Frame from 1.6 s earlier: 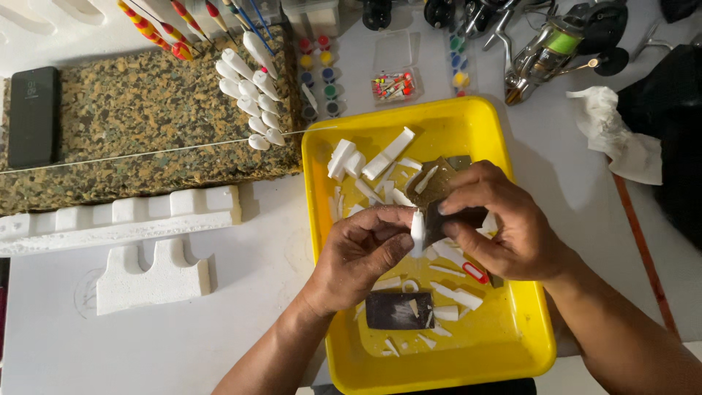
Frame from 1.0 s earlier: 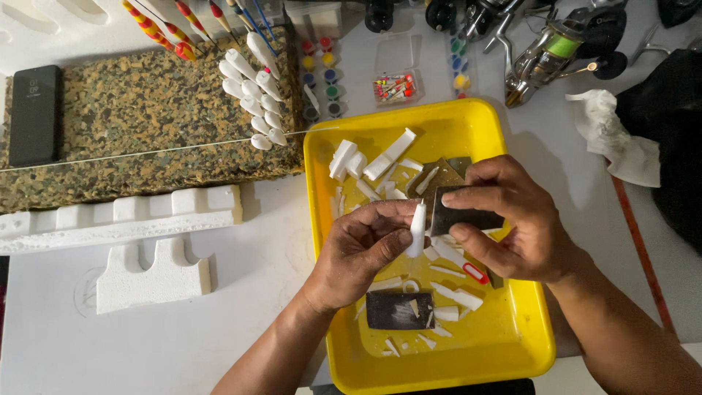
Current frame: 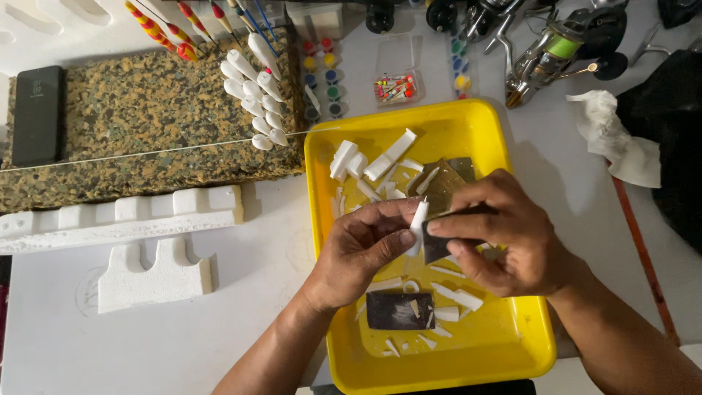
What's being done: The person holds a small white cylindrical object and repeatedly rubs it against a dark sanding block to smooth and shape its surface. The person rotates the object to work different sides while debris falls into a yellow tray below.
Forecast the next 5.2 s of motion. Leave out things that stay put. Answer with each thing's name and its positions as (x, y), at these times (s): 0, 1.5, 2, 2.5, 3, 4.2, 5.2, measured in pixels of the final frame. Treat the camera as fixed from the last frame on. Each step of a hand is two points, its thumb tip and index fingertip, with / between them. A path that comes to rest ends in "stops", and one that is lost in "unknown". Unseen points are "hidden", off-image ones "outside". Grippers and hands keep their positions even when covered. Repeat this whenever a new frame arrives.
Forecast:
white foam float body on a thin stick: (418, 225) (420, 223) (421, 223) (420, 223) (416, 227) (412, 221) (427, 248)
dark sandpaper piece: (450, 236) (466, 219) (448, 241) (445, 239) (453, 223) (497, 213) (527, 241)
left hand: (410, 239)/(419, 207) (413, 241)/(423, 211) (412, 241)/(421, 208) (407, 234)/(420, 210) (404, 230)/(422, 207) (401, 233)/(397, 214) (405, 240)/(430, 224)
right hand: (453, 243)/(435, 226) (469, 222)/(454, 201) (453, 243)/(432, 226) (450, 239)/(429, 225) (459, 221)/(440, 204) (451, 225)/(455, 212) (461, 233)/(471, 225)

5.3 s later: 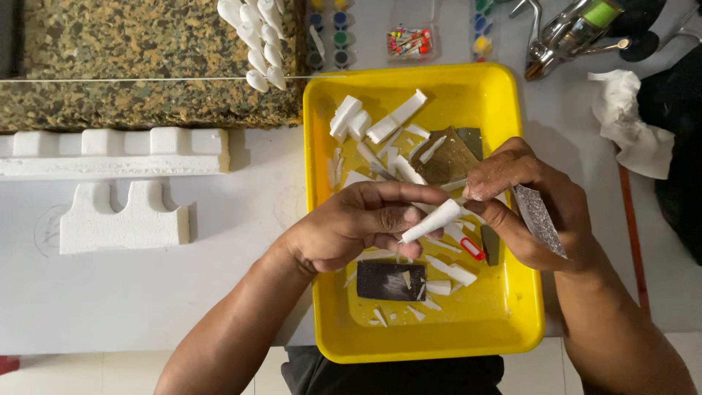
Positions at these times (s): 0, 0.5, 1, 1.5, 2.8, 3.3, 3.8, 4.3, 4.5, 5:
white foam float body on a thin stick: (432, 222) (420, 210) (411, 194) (410, 190) (406, 186) (404, 181) (404, 181) (407, 185) stops
dark sandpaper piece: (539, 219) (525, 194) (497, 166) (449, 206) (454, 193) (455, 194) (455, 191) (457, 184) (462, 180) (466, 174)
left hand: (412, 219)/(442, 199) (409, 213)/(433, 180) (402, 190)/(409, 176) (400, 184)/(420, 173) (398, 178)/(408, 159) (395, 175)/(405, 155) (396, 175)/(406, 154) (398, 177)/(410, 154) stops
right hand: (468, 205)/(481, 196) (471, 182)/(479, 162) (497, 194)/(467, 151) (449, 236)/(436, 191) (438, 207)/(434, 177) (438, 209)/(433, 176) (442, 203)/(436, 173) (447, 186)/(448, 167) (454, 183)/(452, 162) (459, 175)/(457, 155)

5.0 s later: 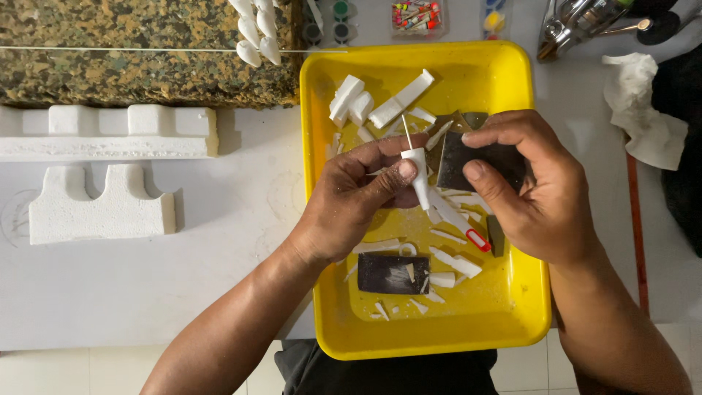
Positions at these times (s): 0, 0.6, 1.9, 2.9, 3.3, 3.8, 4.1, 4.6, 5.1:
white foam float body on a thin stick: (418, 177) (418, 180) (459, 202) (406, 154) (411, 154) (411, 164) (401, 170) stops
dark sandpaper piece: (480, 163) (469, 174) (522, 190) (465, 169) (448, 185) (443, 186) (441, 199) (445, 185) (461, 165)
left hand: (409, 168)/(423, 142) (406, 166)/(411, 158) (432, 212)/(434, 199) (399, 175)/(412, 137) (399, 177)/(414, 133) (396, 178)/(414, 139) (387, 182)/(409, 147) (385, 186)/(410, 155) (386, 184)/(411, 154)
right hand: (473, 165)/(471, 142) (461, 183)/(461, 159) (481, 191)/(470, 175) (442, 204)/(452, 149) (429, 214)/(427, 179) (425, 213)/(424, 179) (423, 227)/(419, 191) (427, 206)/(421, 178) (443, 184)/(440, 157)

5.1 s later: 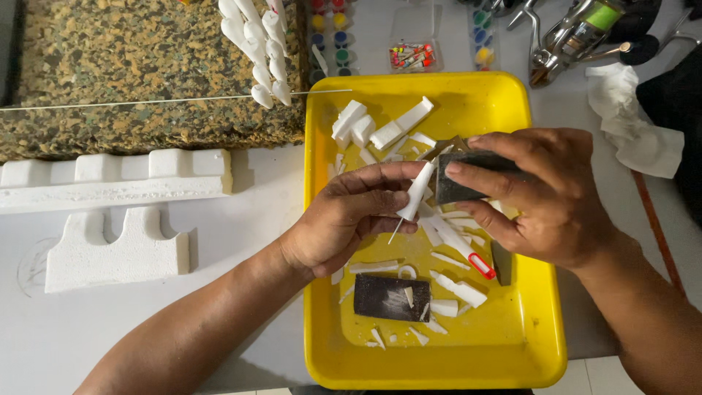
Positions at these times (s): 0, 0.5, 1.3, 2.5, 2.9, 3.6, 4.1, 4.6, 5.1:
white foam float body on a thin stick: (417, 192) (420, 193) (425, 196) (427, 191) (423, 191) (432, 210) (431, 211) (432, 209) (430, 205)
dark sandpaper piece: (475, 178) (478, 178) (487, 171) (500, 170) (487, 174) (467, 197) (467, 199) (477, 184) (486, 178)
left hand: (402, 202)/(424, 172) (407, 204)/(427, 174) (413, 210)/(428, 183) (416, 208)/(430, 177) (414, 205)/(430, 174) (424, 219)/(434, 196) (426, 217)/(432, 197) (425, 217)/(431, 198) (422, 211)/(428, 191)
right hand: (459, 199)/(454, 171) (456, 201)/(457, 174) (464, 194)/(466, 168) (478, 205)/(495, 153) (507, 212)/(489, 167) (467, 224)/(447, 209) (470, 224)/(446, 217) (477, 204)/(452, 195) (475, 208)/(460, 187)

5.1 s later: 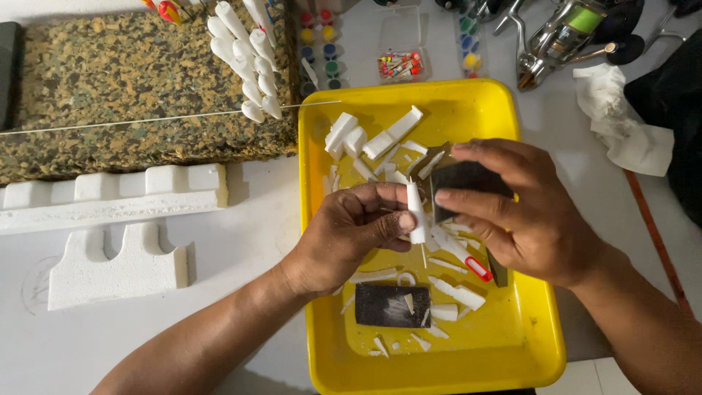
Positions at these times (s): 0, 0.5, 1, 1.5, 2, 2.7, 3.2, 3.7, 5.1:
white foam float body on a thin stick: (417, 214) (407, 212) (414, 213) (402, 201) (409, 211) (430, 240) (442, 242) (445, 246) (458, 232)
dark sandpaper piece: (468, 187) (448, 211) (460, 186) (470, 182) (445, 207) stops
left hand: (408, 221)/(415, 200) (406, 221)/(408, 212) (406, 219)/(414, 208) (397, 207)/(399, 196) (401, 221)/(395, 195) (419, 248)/(416, 226) (426, 255)/(422, 233) (432, 254)/(432, 237) (457, 248)/(452, 193)
right hand: (460, 216)/(444, 196) (451, 245)/(428, 226) (463, 210)/(440, 200) (455, 203)/(458, 168) (459, 256)/(460, 247) (456, 258)/(458, 236) (481, 248)/(459, 227) (477, 247)/(458, 237) (468, 231)/(458, 217)

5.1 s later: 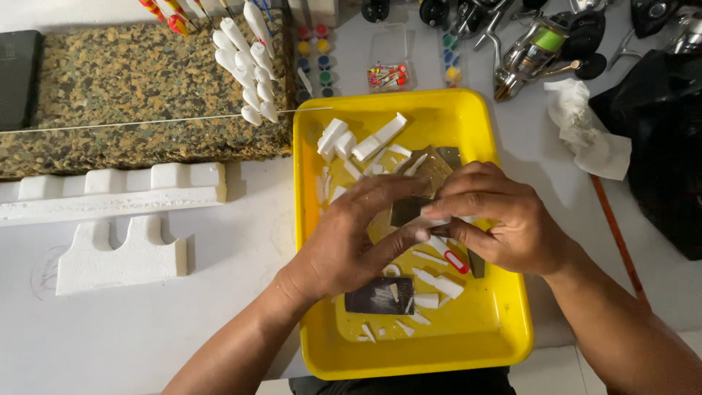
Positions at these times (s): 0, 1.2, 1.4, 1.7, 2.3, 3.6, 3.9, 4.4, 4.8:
white foam float body on a thin stick: (428, 223) (373, 194) (373, 204) (355, 199) (393, 230) (380, 215) (381, 220) stops
white and red utility knife: (439, 246) (426, 233) (431, 230) (437, 212) (446, 212) (423, 220) (420, 236) stops
left hand: (424, 235)/(422, 188) (373, 210)/(369, 185) (376, 211)/(370, 191) (370, 221)/(353, 186) (399, 243)/(381, 218) (380, 228)/(373, 206) (375, 225)/(372, 211) (376, 222)/(371, 215) (379, 226)/(376, 217)
right hand: (440, 224)/(429, 210) (433, 254)/(442, 238) (453, 250)/(427, 219) (475, 234)/(446, 206) (415, 256)/(412, 213) (439, 236)/(423, 208) (432, 249)/(413, 213) (432, 248)/(408, 211) (431, 247)/(406, 214)

